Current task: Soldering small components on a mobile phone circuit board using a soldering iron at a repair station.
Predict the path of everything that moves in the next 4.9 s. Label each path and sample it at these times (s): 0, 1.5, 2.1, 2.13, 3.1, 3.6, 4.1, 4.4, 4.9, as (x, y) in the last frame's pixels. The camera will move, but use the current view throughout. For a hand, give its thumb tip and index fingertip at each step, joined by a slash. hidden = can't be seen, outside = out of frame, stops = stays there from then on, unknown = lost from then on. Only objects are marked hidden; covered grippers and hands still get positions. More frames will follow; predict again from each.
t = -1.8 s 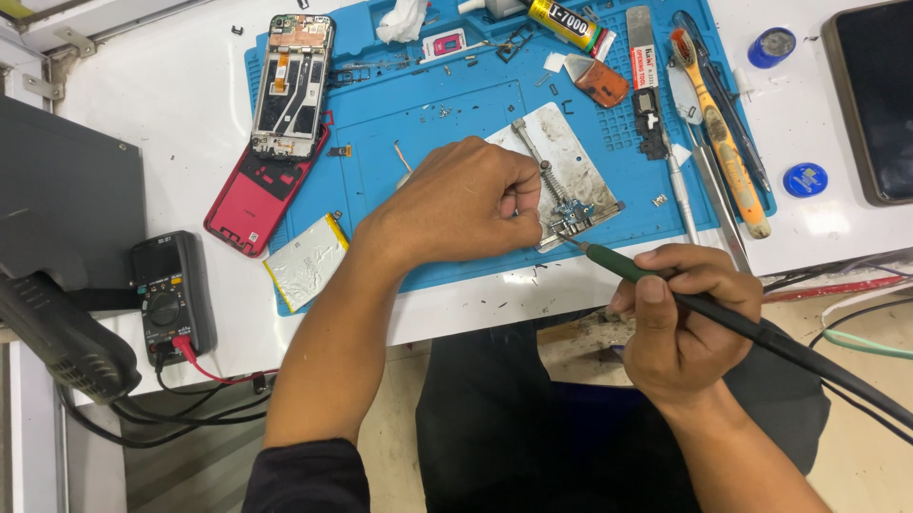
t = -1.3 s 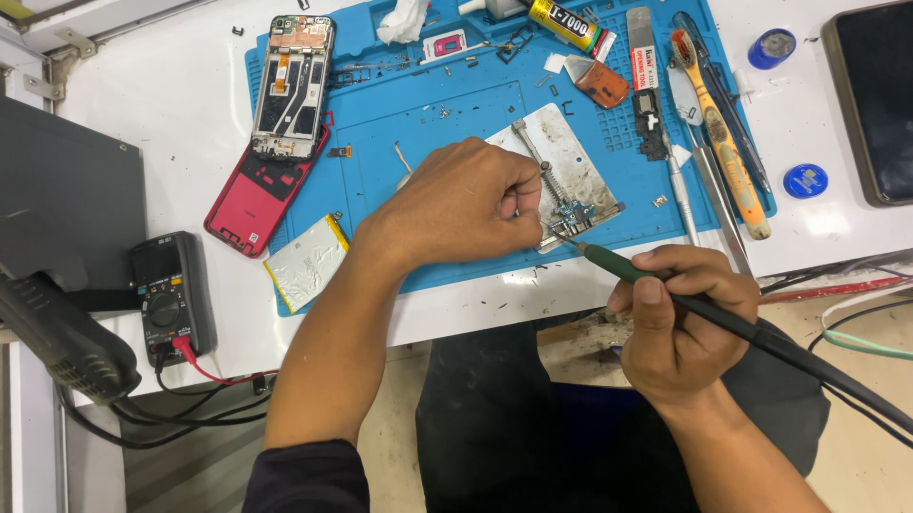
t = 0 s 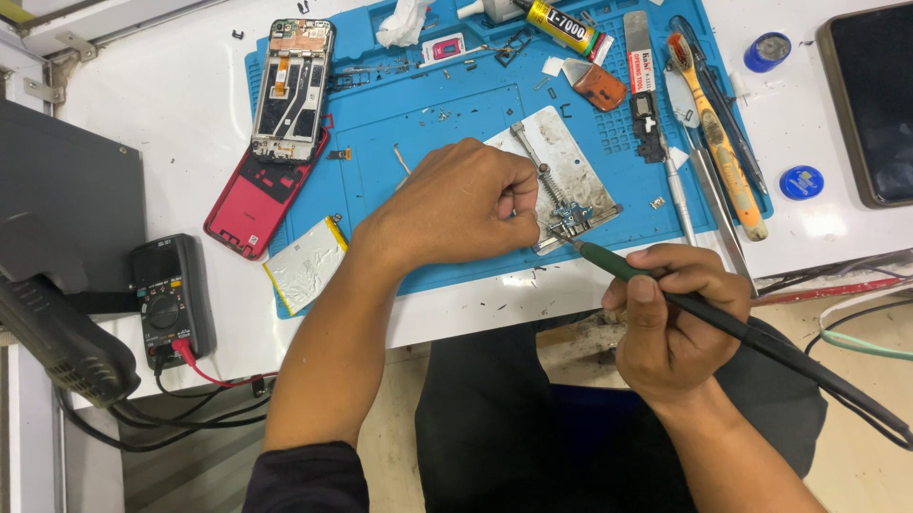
left hand: (518, 226)/(520, 230) (514, 206)/(508, 213) (523, 205)/(514, 213) stops

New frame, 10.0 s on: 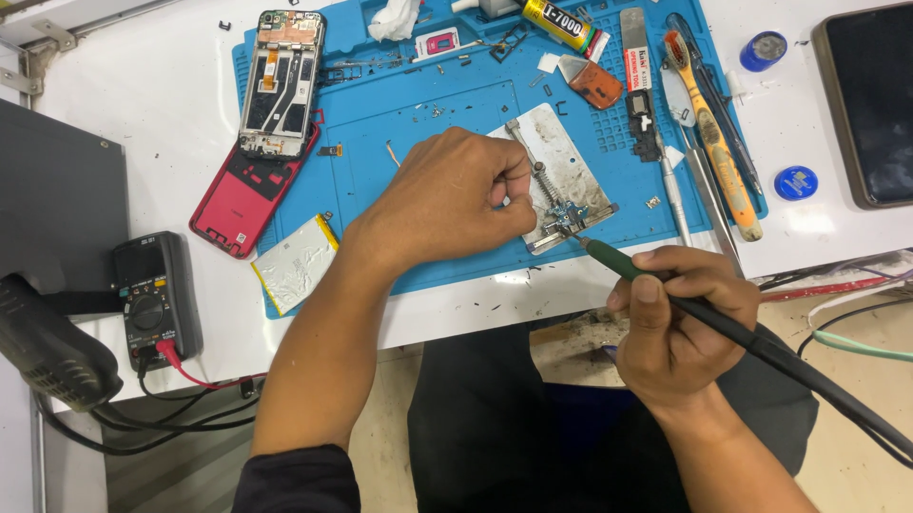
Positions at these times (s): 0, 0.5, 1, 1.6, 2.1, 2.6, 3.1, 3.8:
green and black soldering iron: (686, 304) (687, 306) (689, 306) (695, 312) (713, 310) (723, 309) (743, 310) (744, 305)
white spool of desoldering wick: hidden hidden hidden (413, 198) (413, 198) (413, 198) (416, 193) (511, 193)
left hand: (510, 208)/(504, 216) (510, 206)/(504, 213) (509, 207)/(501, 213) (448, 117)/(458, 141) (368, 80)/(379, 96) (386, 85)/(376, 87) (453, 206)/(387, 174) (512, 219)/(500, 160)
right hand: (650, 282)/(668, 289) (653, 285)/(673, 292) (653, 284)/(668, 293) (661, 289)/(671, 300) (680, 289)/(690, 300) (691, 289)/(706, 295) (719, 293)/(738, 295) (721, 276)/(732, 290)

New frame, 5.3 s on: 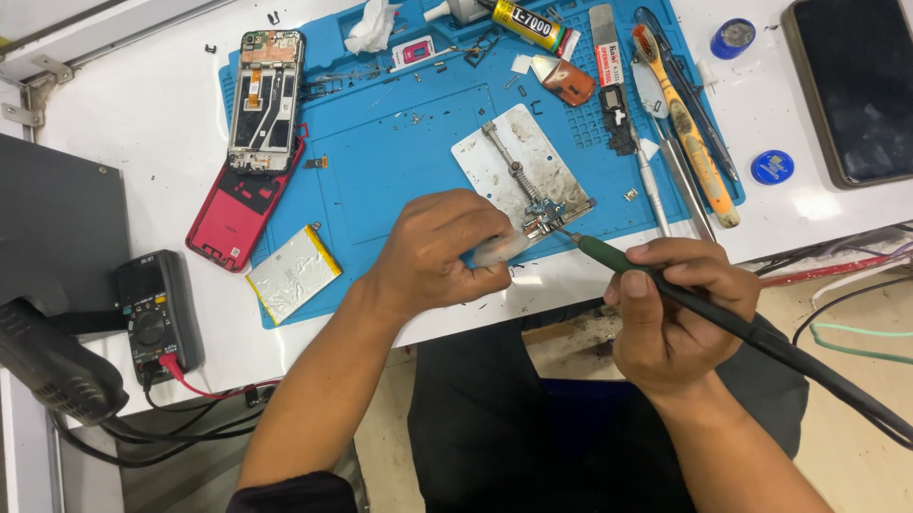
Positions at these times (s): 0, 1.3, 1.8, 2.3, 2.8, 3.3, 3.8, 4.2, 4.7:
green and black soldering iron: (676, 295) (662, 295) (660, 296) (659, 301) (659, 301) (660, 303) (655, 306) stops
white spool of desoldering wick: (498, 249) (495, 255) (496, 254) (495, 249) (494, 244) (495, 230) stops
left hand: (502, 248)/(507, 234) (512, 252)/(509, 242) (512, 252)/(510, 240) (506, 244)/(508, 235) (498, 236)/(504, 228) (499, 227)/(501, 215) stops
right hand: (641, 274)/(675, 275) (625, 266)/(644, 272) (626, 268)/(645, 279) (622, 273)/(640, 283) (621, 275)/(639, 285) (621, 276)/(640, 286) (617, 280)/(636, 290) stops

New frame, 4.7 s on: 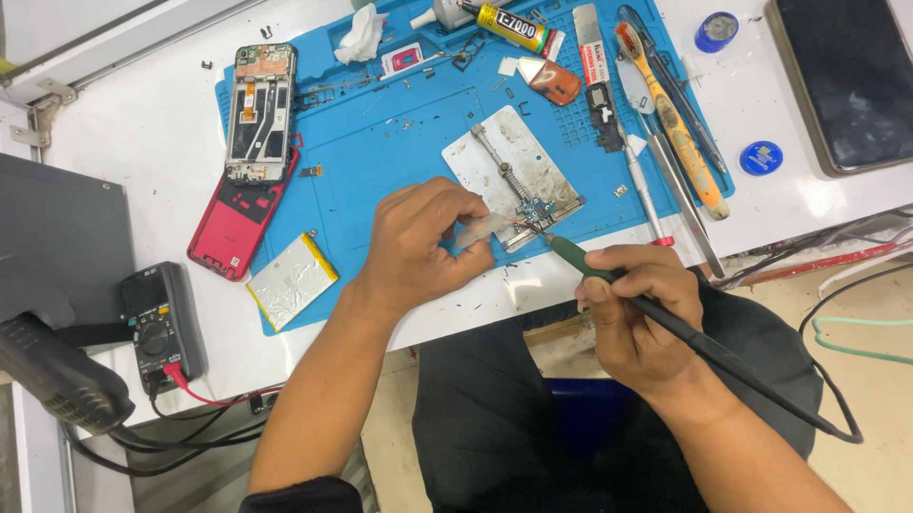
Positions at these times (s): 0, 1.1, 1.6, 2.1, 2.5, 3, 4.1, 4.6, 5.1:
green and black soldering iron: (641, 301) (644, 302) (645, 299) (644, 300) (644, 300) (643, 300) (644, 304) (646, 305) (661, 305)
white spool of desoldering wick: (479, 229) (477, 243) (477, 244) (476, 243) (475, 238) (474, 235) (477, 246) (471, 248) (473, 235)
left hand: (488, 225)/(489, 215) (503, 234)/(503, 225) (508, 235)/(505, 230) (506, 234)/(503, 230) (507, 229)/(503, 227) (506, 223)/(498, 220) (510, 236)/(505, 232) (506, 237)/(502, 235) (505, 220)/(501, 219)
right hand: (602, 276)/(621, 285) (608, 274)/(627, 286) (610, 275)/(629, 284) (608, 273)/(626, 282) (607, 274)/(627, 283) (605, 274)/(624, 283) (605, 276)/(624, 286) (607, 279)/(629, 289) (623, 282)/(642, 292)

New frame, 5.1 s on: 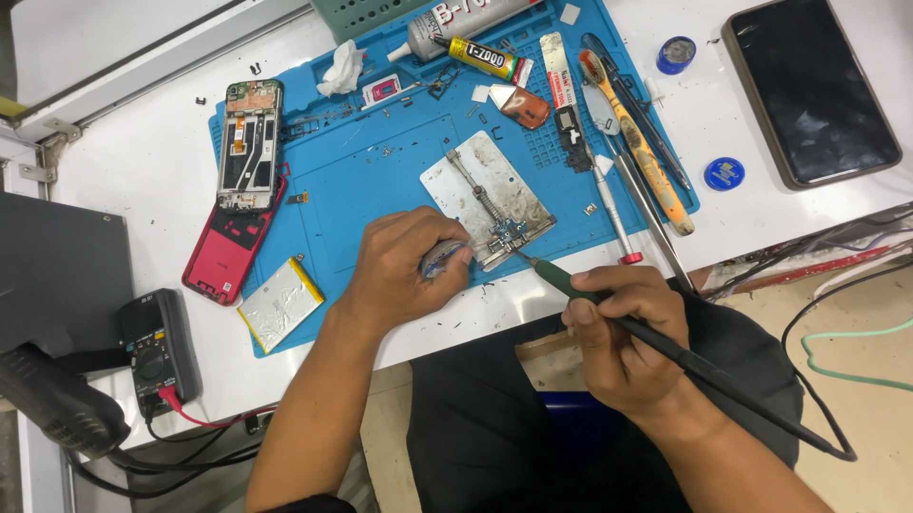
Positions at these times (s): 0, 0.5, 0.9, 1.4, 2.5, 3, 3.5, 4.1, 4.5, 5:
green and black soldering iron: (625, 321) (641, 313) (638, 315) (635, 315) (636, 312) (621, 311) (612, 308) stops
left hand: (473, 243)/(471, 241) (479, 234)/(465, 223) (488, 244)/(473, 236) (478, 244)/(479, 237) (476, 255)/(483, 249) (471, 256)/(478, 253) (472, 258)/(476, 254) (475, 254)/(469, 253) (481, 257)/(469, 252) (483, 261)/(471, 257)
right hand: (589, 299)/(607, 308) (602, 291)/(622, 298) (599, 289)/(619, 297) (595, 294)/(620, 300) (594, 289)/(622, 296) (581, 290)/(606, 296) (574, 286)/(599, 291) stops

